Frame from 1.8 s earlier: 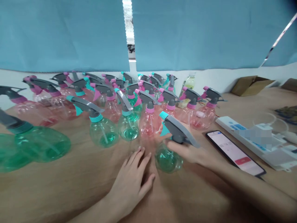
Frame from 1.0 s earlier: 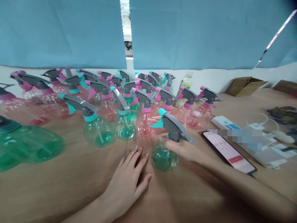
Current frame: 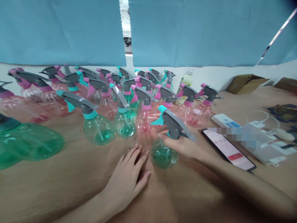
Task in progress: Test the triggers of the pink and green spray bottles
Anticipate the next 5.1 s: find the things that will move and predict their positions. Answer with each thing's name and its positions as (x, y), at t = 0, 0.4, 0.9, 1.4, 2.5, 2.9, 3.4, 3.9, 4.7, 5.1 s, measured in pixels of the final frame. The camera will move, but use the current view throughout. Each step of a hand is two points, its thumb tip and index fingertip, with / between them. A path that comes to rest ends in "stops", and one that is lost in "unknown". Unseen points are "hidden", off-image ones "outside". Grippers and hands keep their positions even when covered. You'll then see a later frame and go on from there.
right hand: (161, 136)/(157, 126) (162, 135)/(159, 134) (163, 135)/(159, 134) (166, 136)/(165, 140) (160, 136)/(151, 127) (161, 136)/(155, 135) (162, 136)/(158, 136) (164, 136)/(159, 132) (167, 138)/(166, 139) (166, 138)/(167, 141)

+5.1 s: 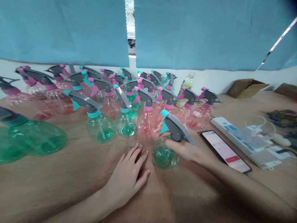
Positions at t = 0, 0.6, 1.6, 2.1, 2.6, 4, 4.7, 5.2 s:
right hand: (166, 139)/(167, 141) (163, 138)/(155, 122) (163, 137)/(154, 129) (164, 139)/(159, 128) unknown

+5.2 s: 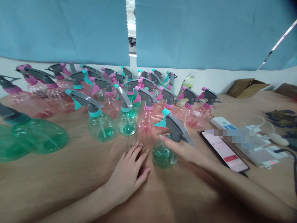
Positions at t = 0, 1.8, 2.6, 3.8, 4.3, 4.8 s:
green spray bottle with teal trigger: (167, 149) (166, 149) hidden (68, 147) (72, 136) (75, 134)
left hand: (148, 168)/(149, 152) (148, 168)/(149, 152) (148, 170)/(148, 152) (57, 175)/(41, 152) (57, 180)/(56, 163) (17, 146)/outside

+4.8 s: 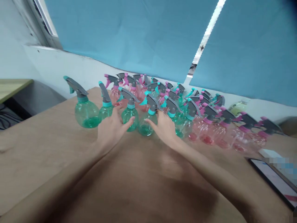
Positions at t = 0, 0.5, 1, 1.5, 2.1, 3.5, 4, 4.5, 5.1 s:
green spray bottle with teal trigger: (171, 121) (171, 121) (171, 121) (166, 122) (178, 140) (221, 155) hidden hidden (218, 154)
left hand: (132, 117)/(121, 108) (137, 116)/(122, 104) (137, 116)/(122, 109) (141, 128)/(131, 117) (185, 149)/(177, 126) (192, 154)/(194, 146) (193, 156)/(193, 148) stops
right hand: (147, 120)/(155, 111) (147, 118)/(155, 108) (152, 124)/(158, 111) (172, 105)/(176, 102) (192, 123)/(192, 125) (230, 146)/(228, 133) unknown

